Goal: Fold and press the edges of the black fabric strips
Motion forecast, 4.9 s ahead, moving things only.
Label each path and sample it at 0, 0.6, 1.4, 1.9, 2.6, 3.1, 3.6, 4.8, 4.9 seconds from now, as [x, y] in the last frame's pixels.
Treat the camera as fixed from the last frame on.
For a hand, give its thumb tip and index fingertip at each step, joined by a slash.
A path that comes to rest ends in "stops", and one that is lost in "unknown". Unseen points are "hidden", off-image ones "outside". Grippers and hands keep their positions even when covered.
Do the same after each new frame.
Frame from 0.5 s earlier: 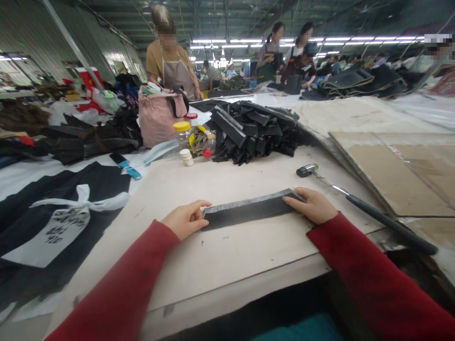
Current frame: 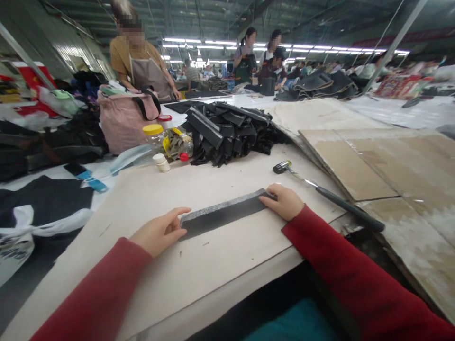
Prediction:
left hand: [186, 229]/[191, 212] [188, 228]/[189, 210] [187, 229]/[190, 209] [185, 230]/[192, 222] [230, 207]/[236, 207] [260, 209]/[269, 207] [261, 211]/[270, 212] [264, 210]/[266, 207] [266, 210]/[266, 207]
right hand: [261, 197]/[266, 199] [261, 198]/[267, 200] [262, 199]/[267, 201] [268, 201]/[266, 195] [273, 204]/[268, 199] [286, 199]/[277, 197] [282, 205]/[274, 202] [284, 213]/[272, 208] [282, 213]/[270, 208]

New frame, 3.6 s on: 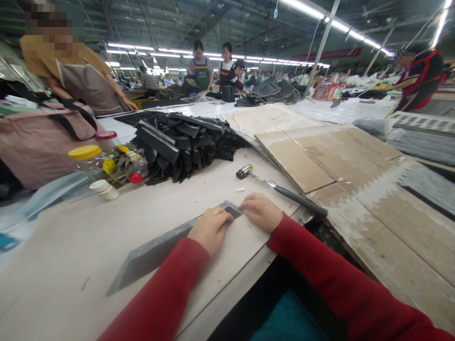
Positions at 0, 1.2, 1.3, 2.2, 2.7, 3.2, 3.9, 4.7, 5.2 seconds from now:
left hand: [225, 224]/[235, 223] [228, 223]/[230, 218] [229, 222]/[229, 218] [213, 214]/[213, 216] [226, 225]/[230, 225] [225, 226]/[230, 228] [227, 225]/[235, 223] [224, 225]/[228, 222] [226, 225]/[233, 221]
right hand: [246, 212]/[239, 210] [247, 220]/[237, 217] [246, 220]/[235, 218] [246, 219]/[235, 217] [247, 217]/[238, 217] [250, 216]/[238, 215] [250, 212]/[241, 211] [231, 210]/[237, 214] [235, 211]/[242, 214]

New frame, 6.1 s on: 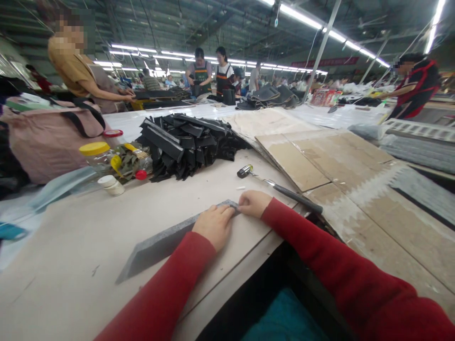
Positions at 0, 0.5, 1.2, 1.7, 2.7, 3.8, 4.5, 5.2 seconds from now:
black fabric strip: [185, 235] [184, 235] [183, 236] [181, 233] [176, 233] [176, 234] [209, 223] [208, 227]
grey-backed fabric strip with slanted ends: [183, 226] [181, 227] [180, 227] [180, 227] [175, 227] [173, 229] [212, 212] [209, 219]
left hand: [232, 220]/[236, 214] [230, 220]/[236, 213] [226, 216]/[233, 208] [227, 209]/[234, 205] [225, 207]/[223, 199] [219, 210]/[221, 206] [210, 215]/[215, 208] [207, 218]/[212, 216]
right hand: [240, 209]/[241, 207] [240, 208]/[234, 205] [240, 211]/[235, 210] [240, 210]/[235, 208] [240, 203]/[236, 205] [234, 204]/[224, 203] [225, 212]/[228, 211] [217, 217]/[218, 216]

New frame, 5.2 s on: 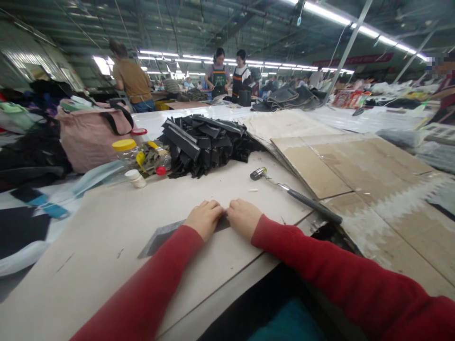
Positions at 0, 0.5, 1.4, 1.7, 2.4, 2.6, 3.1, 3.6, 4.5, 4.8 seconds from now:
black fabric strip: [219, 224] [213, 225] [205, 226] [200, 228] [193, 232] [195, 231] [220, 220] [219, 221] [221, 265] [218, 263]
grey-backed fabric strip with slanted ends: [220, 217] [214, 216] [205, 218] [199, 219] [191, 224] [191, 223] [221, 212] [218, 213] [225, 256] [223, 254]
left hand: [218, 215]/[223, 215] [208, 217]/[214, 216] [198, 222]/[205, 222] [191, 225]/[197, 219] [181, 228]/[187, 223] [172, 231]/[178, 224] [169, 232]/[178, 227] [167, 235]/[174, 231] [161, 233]/[166, 223] [155, 232]/[162, 229]
right hand: [228, 216]/[229, 215] [224, 214]/[217, 213] [214, 219]/[211, 221] [206, 221]/[209, 217] [194, 226]/[198, 223] [197, 224]/[192, 222] [186, 228]/[188, 230] [181, 231]/[181, 233] [174, 227]/[167, 225] [176, 227]/[165, 224]

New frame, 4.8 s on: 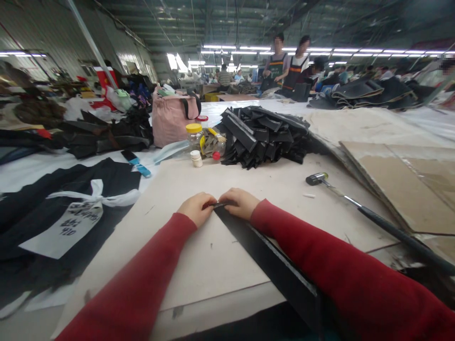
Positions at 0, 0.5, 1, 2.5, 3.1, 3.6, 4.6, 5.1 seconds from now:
black fabric strip: [264, 256] [262, 258] [263, 259] [264, 262] [271, 207] [271, 208] [265, 214] [264, 213]
grey-backed fabric strip with slanted ends: [271, 249] [270, 251] [271, 251] [270, 253] [273, 200] [272, 201] [265, 204] [264, 205]
left hand: [212, 207]/[216, 207] [210, 213]/[218, 212] [220, 208]/[226, 196] [229, 209]/[231, 205] [223, 208]/[227, 207] [224, 208]/[227, 211] [228, 213]/[230, 209] [221, 215]/[226, 208]
right hand: [228, 208]/[219, 203] [225, 208]/[222, 209] [228, 207]/[221, 206] [239, 215]/[236, 203] [240, 209]/[231, 206] [240, 210]/[231, 209] [297, 188]/[290, 185] [311, 194]/[304, 192]

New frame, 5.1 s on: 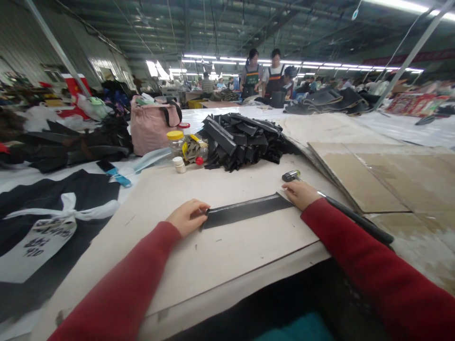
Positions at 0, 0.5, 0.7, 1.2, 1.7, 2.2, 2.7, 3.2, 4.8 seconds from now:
black fabric strip: [246, 211] [250, 207] [252, 208] [242, 213] [247, 212] [246, 211] [237, 216] [223, 218] hidden
grey-backed fabric strip with slanted ends: [245, 204] [250, 201] [252, 202] [242, 205] [246, 204] [245, 203] [237, 207] [224, 213] hidden
left hand: [205, 217]/[210, 210] [204, 218]/[212, 212] [204, 218]/[214, 211] [204, 217]/[214, 211] [204, 217]/[214, 211] [209, 215]/[213, 211] [207, 212]/[210, 205] [217, 215]/[221, 215] unknown
right hand: [286, 190]/[281, 189] [216, 215]/[212, 216] [221, 213]/[216, 214] [268, 204]/[260, 204] [288, 196]/[281, 195] [282, 193]/[279, 192] [267, 204]/[265, 204] [244, 213]/[241, 216] [240, 176]/[235, 173]

